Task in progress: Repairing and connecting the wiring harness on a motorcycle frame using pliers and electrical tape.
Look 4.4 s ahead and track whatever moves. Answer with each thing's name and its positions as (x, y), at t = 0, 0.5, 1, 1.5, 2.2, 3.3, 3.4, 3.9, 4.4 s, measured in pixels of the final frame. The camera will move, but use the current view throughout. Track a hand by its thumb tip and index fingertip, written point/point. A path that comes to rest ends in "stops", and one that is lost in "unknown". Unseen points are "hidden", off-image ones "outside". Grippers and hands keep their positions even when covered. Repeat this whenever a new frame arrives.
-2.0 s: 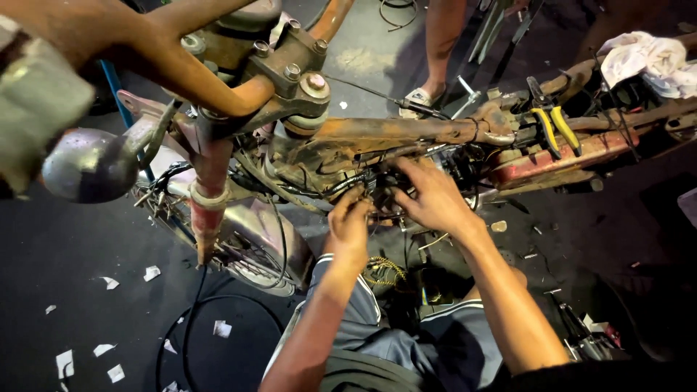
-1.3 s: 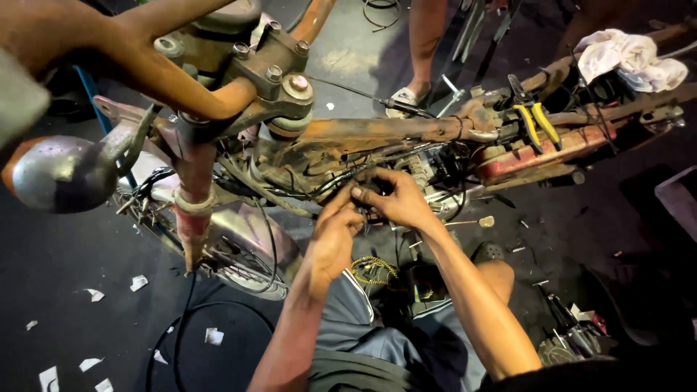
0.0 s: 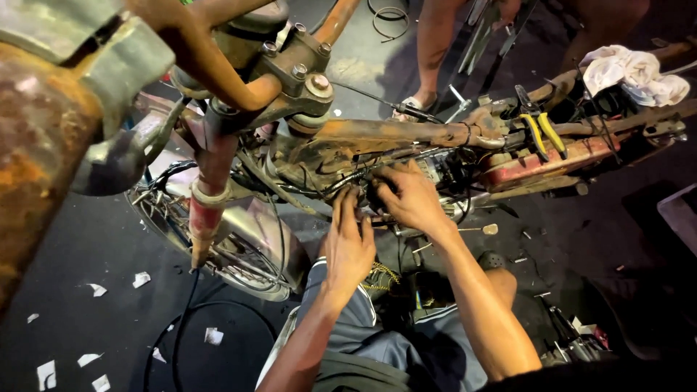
black electrical tape roll with green core: (376, 192) (375, 192) (371, 203) (368, 205) (369, 199) (380, 184) (379, 187) (374, 184) (367, 192)
left hand: (365, 221)/(357, 186) (368, 218)/(362, 197) (377, 219)/(365, 184) (371, 222)/(357, 192) (362, 220)/(357, 184) (345, 193)/(355, 190) (353, 202)/(360, 187) (360, 208)/(348, 186) (360, 199)/(352, 188)
right hand: (377, 185)/(376, 181) (379, 185)/(381, 182) (373, 185)/(367, 184) (374, 192)/(372, 184) (375, 200)/(368, 186) (364, 199)/(370, 203) (366, 200)/(371, 202) (369, 198)/(374, 193) (372, 192)/(373, 185)

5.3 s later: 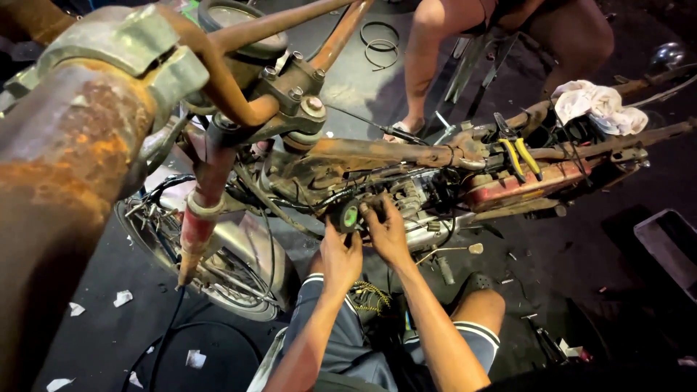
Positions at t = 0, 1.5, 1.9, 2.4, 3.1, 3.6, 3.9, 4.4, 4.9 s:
black electrical tape roll with green core: (347, 216) (365, 210) (361, 217) (362, 234) (352, 228) (347, 217) (344, 218) (348, 217) (363, 211)
black wiring harness: (362, 211) (351, 215) (359, 220) (353, 220) (355, 209) (353, 203) (356, 205) (372, 219) (366, 227)
left hand: (361, 233)/(340, 210) (351, 223)/(349, 219) (353, 223)/(356, 219) (371, 248)/(365, 247) (365, 248)/(342, 225) (353, 228)/(344, 203) (340, 238)/(335, 209) (343, 236)/(352, 212) (359, 219)/(346, 199)
right hand: (365, 206)/(362, 206) (363, 201)/(373, 190) (362, 205)/(359, 210) (344, 208)/(367, 190) (355, 198)/(360, 209) (355, 197)/(355, 210) (353, 197)/(351, 211) (357, 217)/(352, 213) (361, 224)/(371, 235)

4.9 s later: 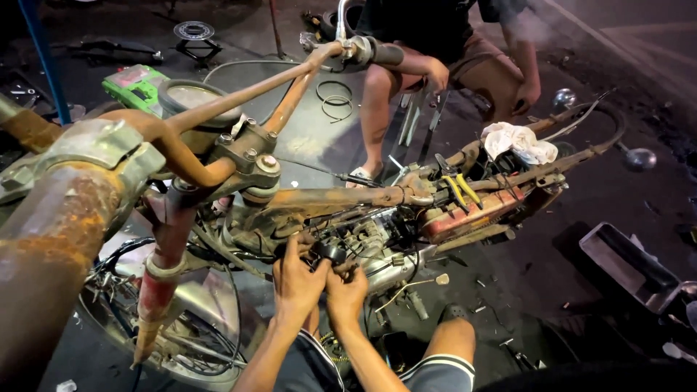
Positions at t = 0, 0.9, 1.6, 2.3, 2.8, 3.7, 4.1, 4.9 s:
black electrical tape roll with green core: (329, 253) (327, 256) (317, 264) (316, 256) (340, 236) (318, 265) (328, 250) (324, 254)
black wiring harness: (334, 268) (332, 269) (329, 266) (332, 274) (331, 261) (338, 263) (340, 271) (340, 254)
left hand: (326, 260)/(312, 242) (316, 273)/(324, 233) (321, 278)/(312, 245) (323, 283)/(344, 251) (312, 242)/(322, 226) (326, 273)/(322, 254) (350, 250)/(337, 217) (332, 271)/(319, 237)
right hand: (329, 266)/(339, 275) (324, 278)/(336, 237) (328, 267)/(330, 267) (331, 269)/(333, 270) (326, 263)/(332, 262) (338, 261)/(336, 261) (331, 276)/(332, 283) (343, 255)/(341, 256)

